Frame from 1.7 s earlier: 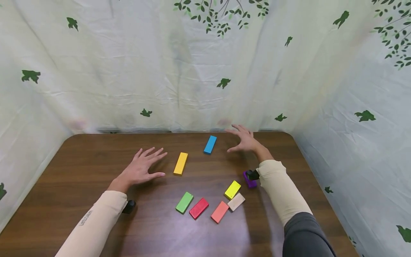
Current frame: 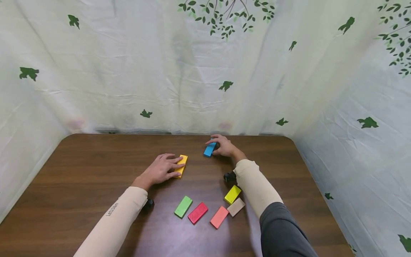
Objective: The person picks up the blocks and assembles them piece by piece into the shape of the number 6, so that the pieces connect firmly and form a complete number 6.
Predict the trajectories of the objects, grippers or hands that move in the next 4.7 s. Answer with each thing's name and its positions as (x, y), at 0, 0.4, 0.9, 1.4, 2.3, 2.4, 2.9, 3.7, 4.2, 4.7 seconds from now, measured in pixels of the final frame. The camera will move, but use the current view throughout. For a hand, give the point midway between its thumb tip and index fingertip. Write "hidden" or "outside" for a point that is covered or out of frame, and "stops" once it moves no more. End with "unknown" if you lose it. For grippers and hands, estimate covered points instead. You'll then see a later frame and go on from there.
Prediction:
blue block: (210, 148) (209, 149) (209, 149) (206, 148) (194, 146) (193, 147) (190, 147) stops
right hand: (203, 148) (204, 148) (203, 149) (201, 148) (188, 149) (187, 149) (183, 149) stops

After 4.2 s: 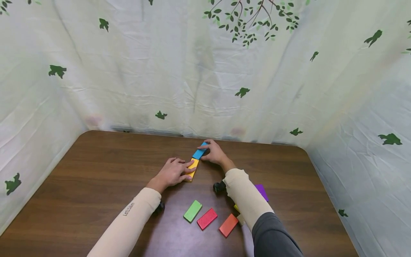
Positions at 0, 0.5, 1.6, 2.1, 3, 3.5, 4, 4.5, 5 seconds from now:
right hand: (193, 153) (193, 152) (218, 157) (231, 168) (248, 185) (251, 191) (252, 191) (251, 189) (246, 188)

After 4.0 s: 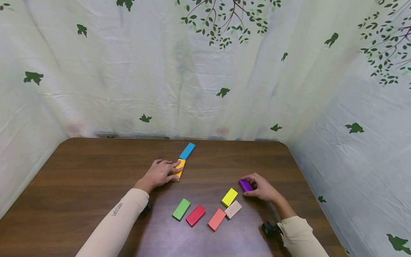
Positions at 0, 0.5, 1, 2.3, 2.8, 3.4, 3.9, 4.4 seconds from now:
purple block: (246, 186) (245, 185) (242, 183) (216, 182) (208, 181) (197, 183) (189, 186) (186, 188)
right hand: (236, 186) (236, 184) (231, 183) (206, 182) (198, 183) (187, 184) (179, 188) (177, 190)

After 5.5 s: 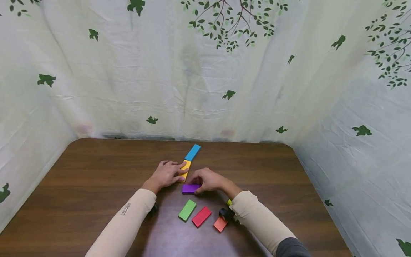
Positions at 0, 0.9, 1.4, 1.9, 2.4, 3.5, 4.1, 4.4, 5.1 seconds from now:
bright yellow block: (230, 203) (230, 203) (230, 203) (230, 203) (230, 203) (230, 203) (230, 203) (240, 198) (239, 197)
right hand: (185, 189) (184, 188) (183, 187) (183, 187) (183, 187) (211, 186) (224, 194) (228, 196) (230, 196)

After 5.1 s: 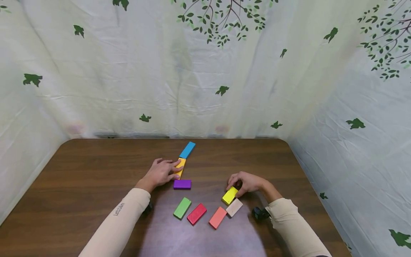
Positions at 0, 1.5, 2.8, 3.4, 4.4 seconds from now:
bright yellow block: (230, 195) (214, 188) (205, 185) (200, 184) (199, 184)
right hand: (224, 194) (208, 188) (200, 186) (195, 184) (194, 185)

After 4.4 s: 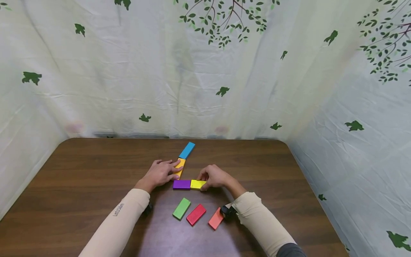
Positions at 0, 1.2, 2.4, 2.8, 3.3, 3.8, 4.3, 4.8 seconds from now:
right hand: (193, 186) (202, 184) (223, 200) (226, 204) (227, 206) (226, 203) (225, 200) (224, 197)

